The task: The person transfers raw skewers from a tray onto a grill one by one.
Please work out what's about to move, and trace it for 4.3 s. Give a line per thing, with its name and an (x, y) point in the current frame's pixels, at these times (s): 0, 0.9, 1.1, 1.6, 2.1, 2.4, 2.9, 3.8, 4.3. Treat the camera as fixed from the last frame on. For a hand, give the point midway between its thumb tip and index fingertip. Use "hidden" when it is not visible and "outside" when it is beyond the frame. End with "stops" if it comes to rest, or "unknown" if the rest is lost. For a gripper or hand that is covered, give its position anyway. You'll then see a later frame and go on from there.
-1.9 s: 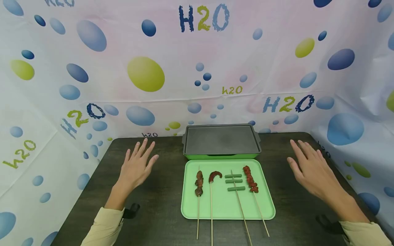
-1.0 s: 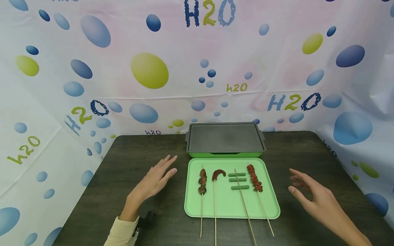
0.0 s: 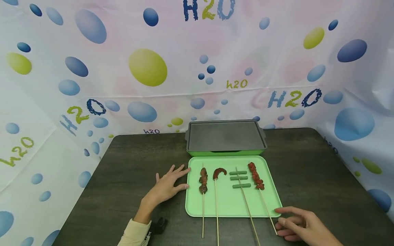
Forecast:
red meat skewer: (257, 181) (259, 181) (259, 180) (259, 176) (249, 167) (242, 162) (229, 145) (206, 135) (202, 133)
right hand: (277, 217) (268, 211) (269, 211) (270, 211) (255, 204) (246, 197) (233, 179) (207, 162) (202, 157)

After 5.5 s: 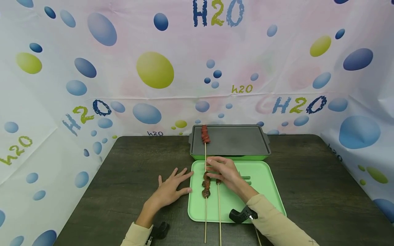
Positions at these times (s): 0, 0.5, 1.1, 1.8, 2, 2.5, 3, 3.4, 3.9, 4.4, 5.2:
green bean skewer: (246, 181) (246, 181) (246, 181) (246, 181) (246, 181) (246, 181) (248, 190) (248, 189) (248, 181) (240, 166) (227, 147)
right hand: (208, 160) (223, 165) (244, 182) (264, 207) (266, 217) (257, 225) (253, 224) (254, 224) (251, 217) (244, 200) (233, 175)

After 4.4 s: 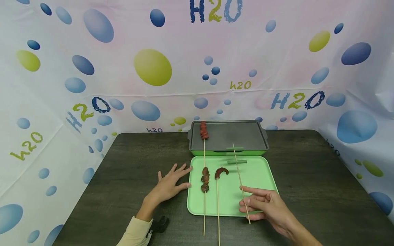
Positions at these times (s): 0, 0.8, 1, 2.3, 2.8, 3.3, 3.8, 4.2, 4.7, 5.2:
green bean skewer: (237, 162) (226, 144) (224, 140) (219, 132) stops
right hand: (242, 195) (231, 171) (229, 167) (222, 152) (224, 153) (236, 161) (240, 178) (239, 193) (233, 206) (224, 207)

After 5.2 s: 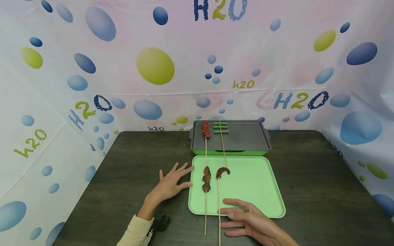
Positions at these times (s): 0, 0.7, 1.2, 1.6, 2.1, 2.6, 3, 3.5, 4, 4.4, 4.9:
curled octopus tentacle skewer: (219, 176) (219, 176) (224, 174) (233, 170) (243, 155) (241, 137) (239, 130) (238, 125) stops
right hand: (226, 207) (222, 205) (227, 206) (236, 203) (247, 189) (247, 168) (244, 158) (243, 149) (242, 149) (242, 150) (257, 158)

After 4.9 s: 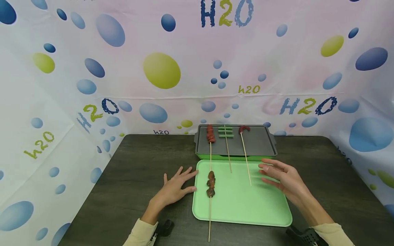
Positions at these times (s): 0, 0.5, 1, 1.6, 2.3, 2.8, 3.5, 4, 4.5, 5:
brown meat skewer: (211, 189) (211, 189) (211, 189) (211, 189) (211, 188) (213, 187) (219, 184) (224, 177) (244, 166) (264, 155)
right hand: (263, 163) (264, 189) (251, 207) (227, 212) (215, 211) (215, 211) (221, 213) (227, 207) (248, 196) (268, 182)

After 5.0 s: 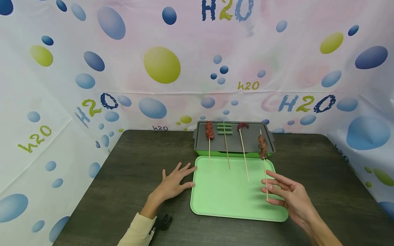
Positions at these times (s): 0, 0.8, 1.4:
brown meat skewer: (263, 151) (261, 139) (260, 138)
right hand: (266, 178) (265, 159) (265, 156)

